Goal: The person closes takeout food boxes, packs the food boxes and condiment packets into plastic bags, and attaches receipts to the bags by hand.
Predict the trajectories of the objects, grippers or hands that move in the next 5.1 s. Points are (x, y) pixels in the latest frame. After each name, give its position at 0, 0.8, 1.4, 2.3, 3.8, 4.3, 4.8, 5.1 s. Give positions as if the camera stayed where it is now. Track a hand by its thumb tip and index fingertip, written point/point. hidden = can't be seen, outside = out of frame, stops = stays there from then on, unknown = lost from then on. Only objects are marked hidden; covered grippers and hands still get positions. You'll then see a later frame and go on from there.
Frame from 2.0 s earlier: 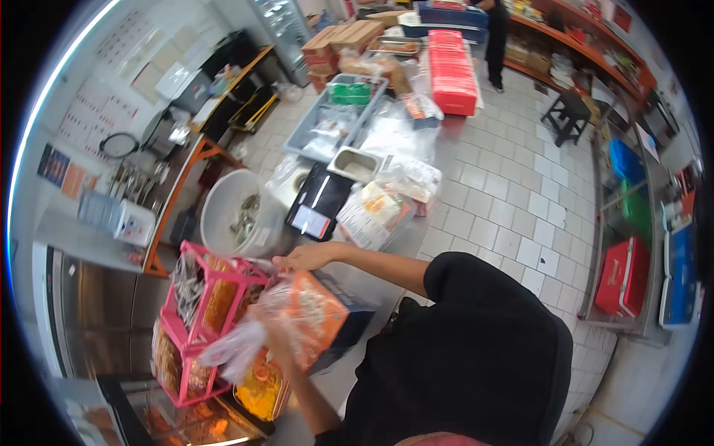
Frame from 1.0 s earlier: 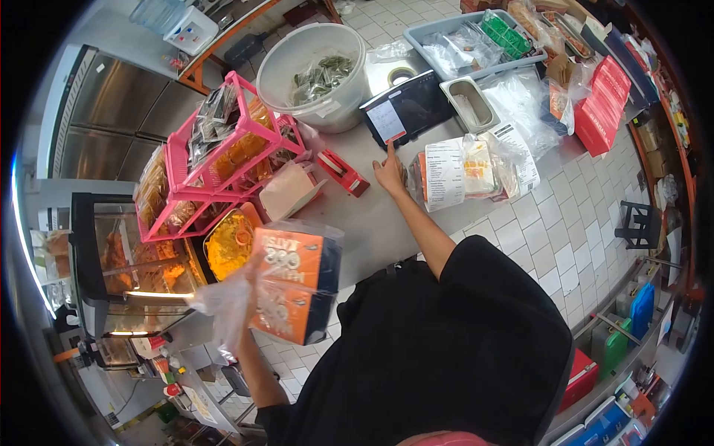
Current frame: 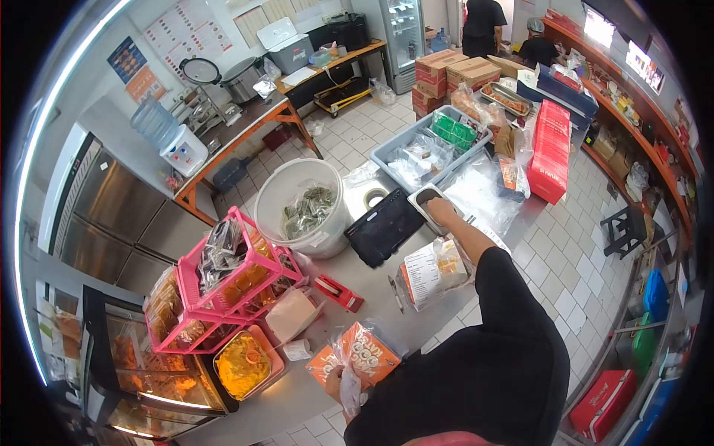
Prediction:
clear plastic bag with orange takeout boxes: (355, 359) (359, 367) (369, 367) (341, 384) (310, 405) (308, 402) (306, 395) (303, 397)
right hand: (434, 208)/(434, 210) (432, 204)/(433, 205) (379, 241)/(380, 239) (353, 359)/(357, 363) (349, 369)/(351, 369) (344, 368)/(347, 367) (348, 354)/(350, 353) (349, 350)/(350, 348)

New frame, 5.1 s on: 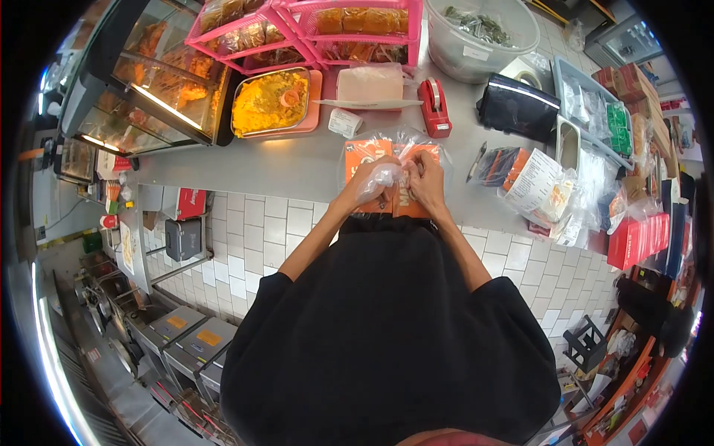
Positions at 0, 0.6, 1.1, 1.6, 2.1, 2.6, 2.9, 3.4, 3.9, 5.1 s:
clear plastic bag with orange takeout boxes: (392, 175) (421, 222) (421, 222) (421, 222) (421, 222) (421, 222) (421, 222) (421, 222) (421, 222) (320, 172)
white printed paper receipt: (346, 123) (348, 121) (319, 114) (386, 155) (417, 184) (418, 173) (416, 195) (414, 209) (397, 208) (382, 195)
left hand: (391, 176)/(398, 171) (346, 118)/(332, 118) (302, 121)/(309, 103) (352, 181)/(374, 161) (381, 223)/(395, 216) (404, 132)/(410, 126) (441, 159)/(436, 154) (443, 193)/(444, 180) (362, 208)/(359, 203) (342, 182)/(340, 186)
right hand: (409, 165)/(411, 165) (436, 110)/(440, 116) (446, 134)/(449, 139) (484, 103)/(475, 78) (421, 169)/(462, 84) (436, 168)/(460, 110) (492, 173)/(498, 170) (459, 189)/(469, 177) (456, 197)/(460, 196) (449, 144)/(451, 152)

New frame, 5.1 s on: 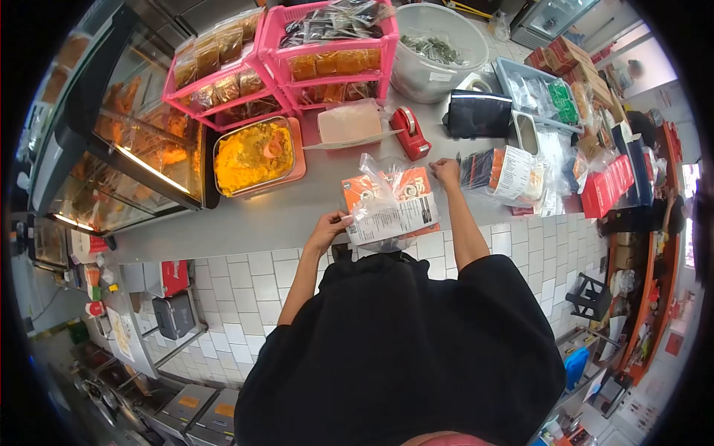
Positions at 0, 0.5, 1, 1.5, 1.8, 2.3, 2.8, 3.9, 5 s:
clear plastic bag with orange takeout boxes: (388, 202) (326, 234) (316, 236) (337, 228) (355, 225) (363, 217) (360, 221) (389, 276) (434, 279)
white printed paper receipt: (390, 221) (384, 222) (384, 223) (393, 221) (401, 218) (404, 215) (408, 215) (388, 229) (397, 220)
left hand: (351, 218)/(349, 223) (350, 219)/(351, 222) (344, 217)/(339, 218) (374, 248)/(374, 244) (383, 246)/(382, 241) (382, 242)/(387, 238) (390, 246)/(396, 234) (389, 211)/(387, 202) (384, 203)/(398, 194)
right hand: (429, 162)/(432, 168) (347, 220)/(347, 211) (345, 168)/(340, 151) (420, 140)/(420, 142) (428, 158)/(434, 158) (407, 226)/(419, 228) (401, 240)/(410, 249) (401, 210)/(404, 205) (406, 328)/(409, 332)

